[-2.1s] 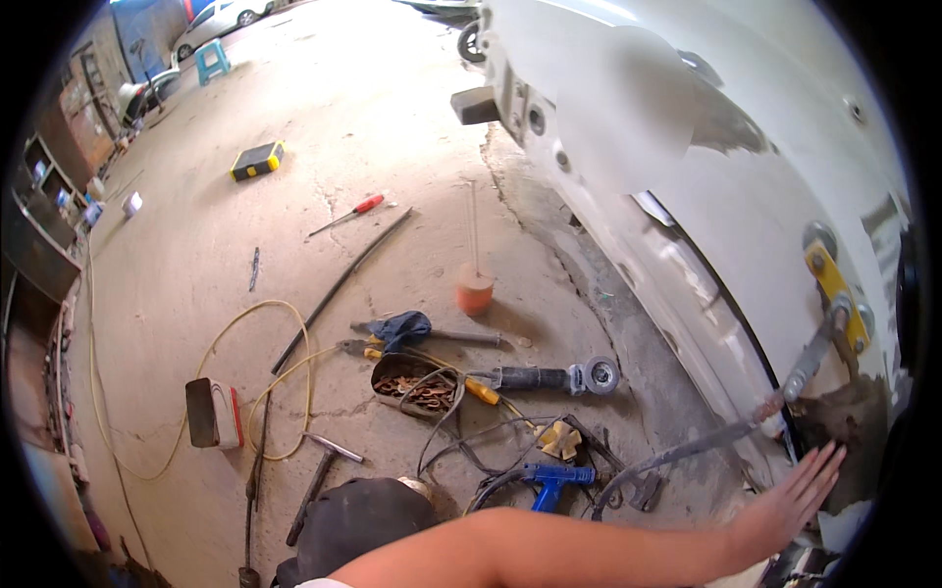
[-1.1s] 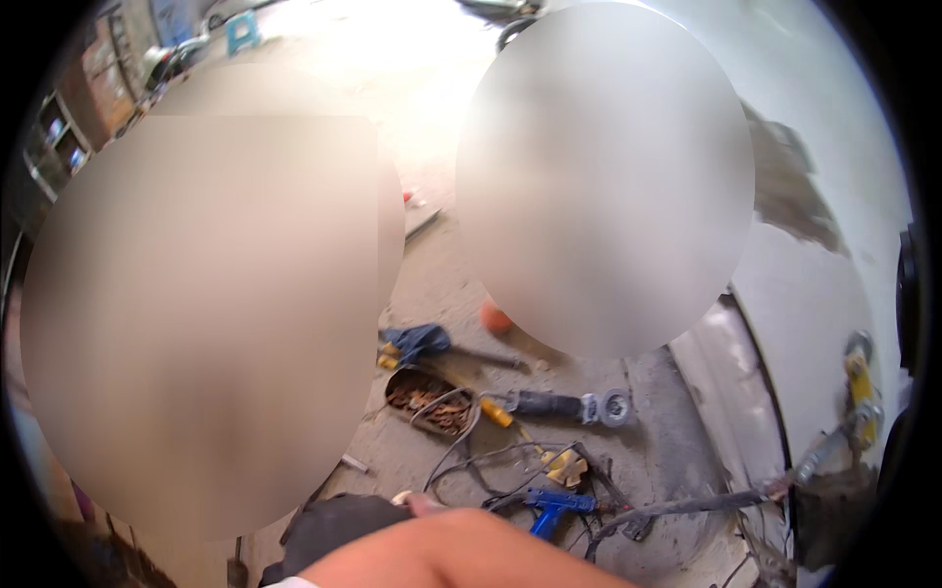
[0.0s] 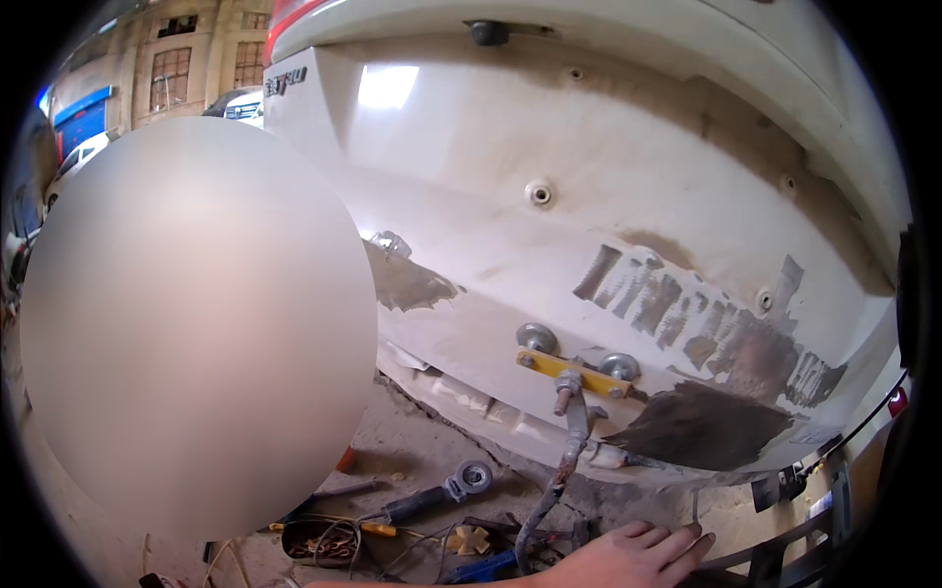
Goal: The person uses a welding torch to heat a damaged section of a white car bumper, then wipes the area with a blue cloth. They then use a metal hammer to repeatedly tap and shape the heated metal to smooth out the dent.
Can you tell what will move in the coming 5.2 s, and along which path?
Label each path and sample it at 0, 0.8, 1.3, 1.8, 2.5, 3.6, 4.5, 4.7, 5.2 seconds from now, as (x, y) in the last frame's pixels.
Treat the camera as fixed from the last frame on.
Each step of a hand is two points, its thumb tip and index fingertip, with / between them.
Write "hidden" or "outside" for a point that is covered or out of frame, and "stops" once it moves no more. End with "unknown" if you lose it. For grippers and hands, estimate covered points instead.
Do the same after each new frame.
metal body hammer with dark handle: hidden hidden hidden hidden (690, 572) (725, 504) (703, 521) (718, 510) (729, 492)
left hand: (671, 579)/(699, 546) (677, 572)/(708, 535) (657, 554)/(696, 512) (672, 527)/(716, 483) (687, 450)/(675, 398) (646, 474)/(606, 425) (642, 474)/(607, 431) (639, 479)/(597, 434) (641, 477)/(599, 432)
right hand: (372, 555)/(379, 543) (370, 549)/(376, 534) (366, 547)/(371, 530) (394, 573)/(398, 548) outside/(645, 569) (627, 522)/(637, 494) (620, 545)/(631, 506) (622, 535)/(640, 506) (622, 526)/(641, 502)

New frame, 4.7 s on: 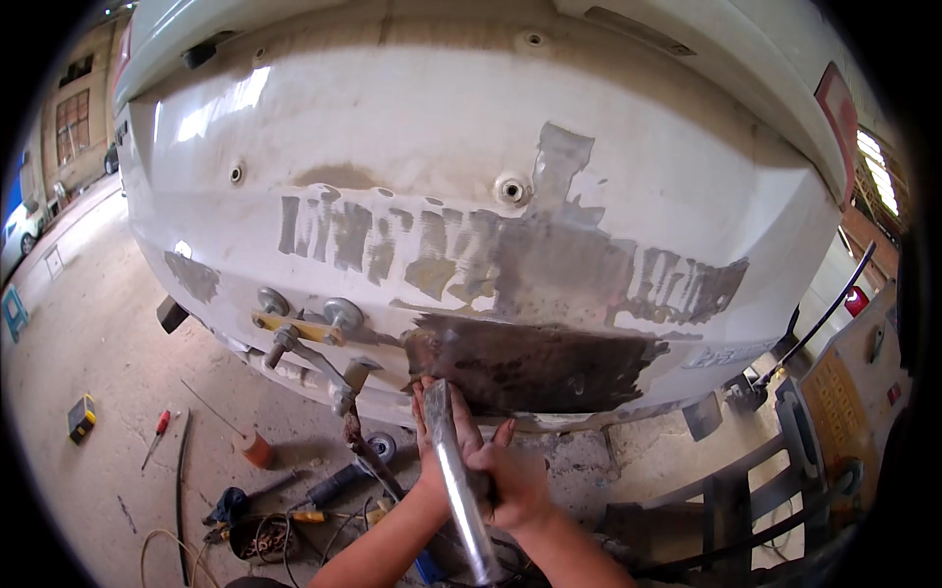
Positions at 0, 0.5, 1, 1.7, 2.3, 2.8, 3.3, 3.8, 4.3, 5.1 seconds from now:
metal body hammer with dark handle: (461, 485) (470, 460) (457, 483) (443, 487) (430, 505) (432, 495) (442, 477) (453, 464) (461, 457) (444, 504)
left hand: (508, 428)/(436, 385) (508, 425)/(439, 384) (509, 426)/(437, 382) (513, 428)/(439, 385) (512, 427)/(444, 383) (514, 427)/(448, 385) (507, 425)/(452, 388) (485, 420)/(453, 386) (490, 424)/(443, 385) (510, 415)/(434, 377)
right hand: (443, 498)/(472, 463) (443, 488)/(471, 459) (445, 488)/(466, 471) (437, 487)/(459, 465) (433, 491)/(459, 466) (432, 475)/(454, 452) (431, 462)/(456, 443) (433, 478)/(460, 423) (448, 463)/(469, 453) (442, 514)/(460, 484)

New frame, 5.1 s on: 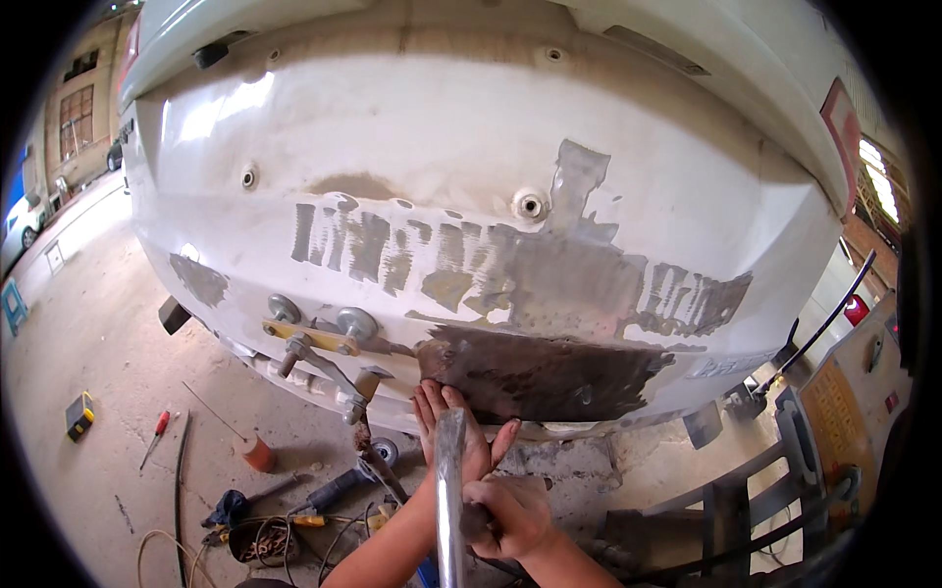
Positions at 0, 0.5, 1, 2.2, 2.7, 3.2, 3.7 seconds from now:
metal body hammer with dark handle: (452, 512) (413, 504) (435, 492) (415, 490) (422, 509) (440, 512) (451, 504)
left hand: (515, 423)/(441, 385) (517, 438)/(445, 398) (523, 437)/(451, 398) (507, 438)/(447, 400) stops
right hand: (451, 522)/(468, 492) (424, 513)/(449, 483) (430, 516)/(456, 489) (417, 494)/(449, 459) (431, 501)/(459, 470) (443, 509)/(469, 483) (454, 515)/(482, 476)

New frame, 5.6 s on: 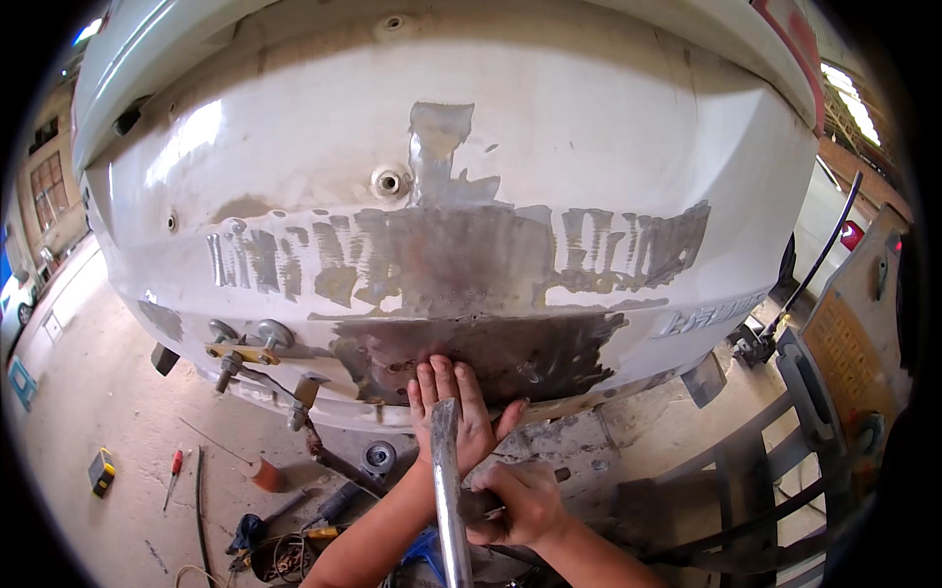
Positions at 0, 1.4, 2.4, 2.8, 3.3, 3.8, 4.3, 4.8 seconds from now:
metal body hammer with dark handle: (452, 503) (470, 481) (459, 508) (456, 493) (467, 494) (498, 486) (510, 473) (510, 481)
left hand: (517, 401)/(452, 359) (518, 437)/(476, 402) (522, 436)/(479, 399) (525, 437)/(476, 400) (516, 443)/(477, 402) stops
right hand: (452, 528)/(482, 490) (469, 506)/(490, 463) (468, 522)/(493, 480) (464, 511)/(483, 475) (474, 514)/(496, 476) (498, 509)/(526, 474) (509, 490)/(538, 464) (509, 500)/(538, 465)

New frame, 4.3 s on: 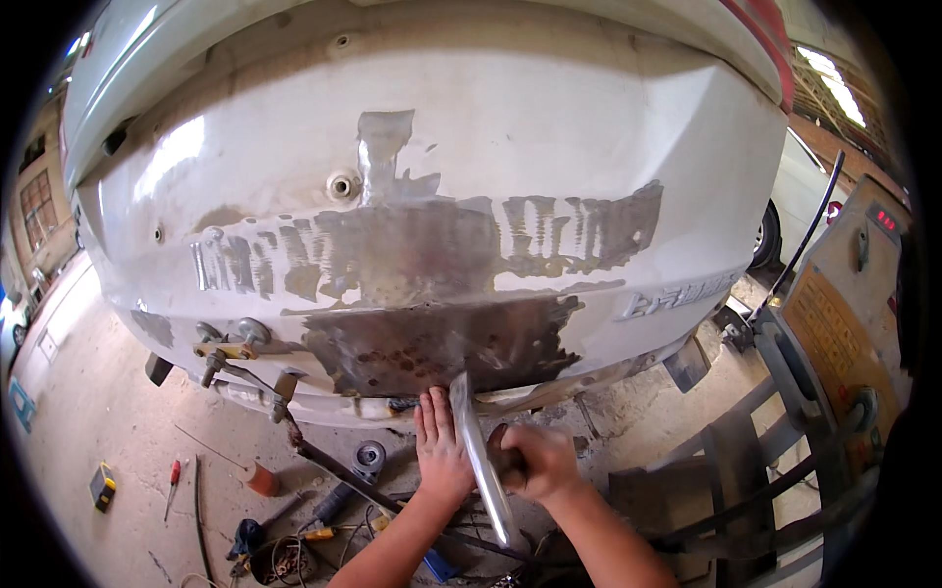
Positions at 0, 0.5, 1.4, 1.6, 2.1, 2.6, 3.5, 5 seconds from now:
metal body hammer with dark handle: (483, 462) (483, 470) (479, 479) (462, 493) (464, 501) (458, 484) (487, 498) (489, 471)
left hand: (488, 429)/(448, 395) (493, 430)/(449, 396) (496, 431)/(445, 394) (506, 400)/(444, 359) (505, 428)/(475, 396) (504, 435)/(470, 394) stops
right hand: (481, 478)/(512, 453) (481, 488)/(511, 453) (480, 506)/(509, 470) (469, 513)/(502, 476) (472, 519)/(502, 476) (466, 509)/(493, 468) (490, 499)/(518, 468) (491, 481)/(520, 460)

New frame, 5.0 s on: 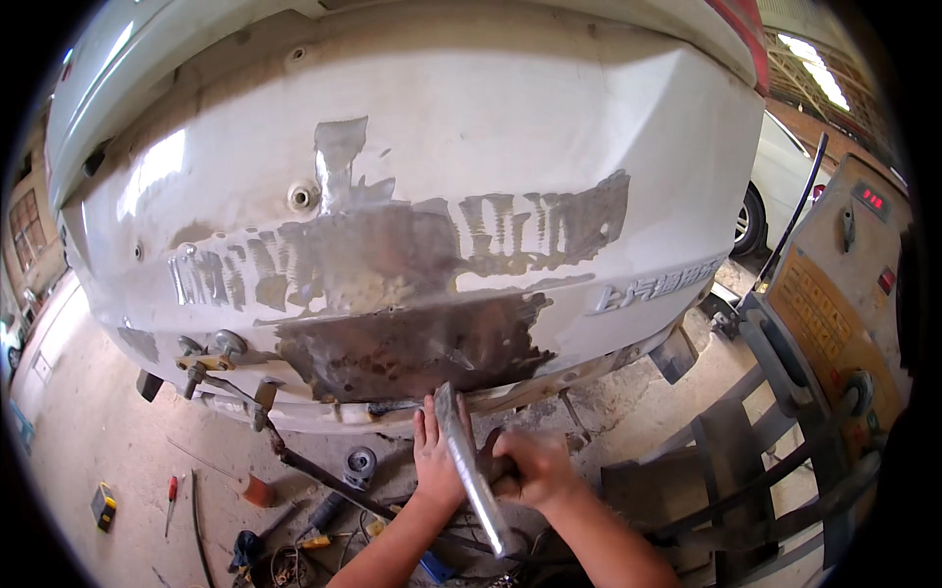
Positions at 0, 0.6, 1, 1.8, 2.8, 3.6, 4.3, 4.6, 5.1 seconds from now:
metal body hammer with dark handle: (473, 472) (485, 469) (476, 505) (400, 501) (389, 462) (395, 509) (386, 485) (392, 479) (387, 471)
left hand: (495, 437)/(456, 395) (489, 436)/(455, 398) (421, 351)/(310, 325) (451, 401)/(378, 374) (468, 427)/(407, 396) stops
right hand: (473, 482)/(504, 460) (483, 489)/(507, 458) (482, 532)/(496, 485) (390, 514)/(418, 480) (380, 480)/(412, 452) (388, 482)/(407, 465) (380, 498)/(412, 466) (386, 489)/(413, 463) (374, 485)/(409, 459)

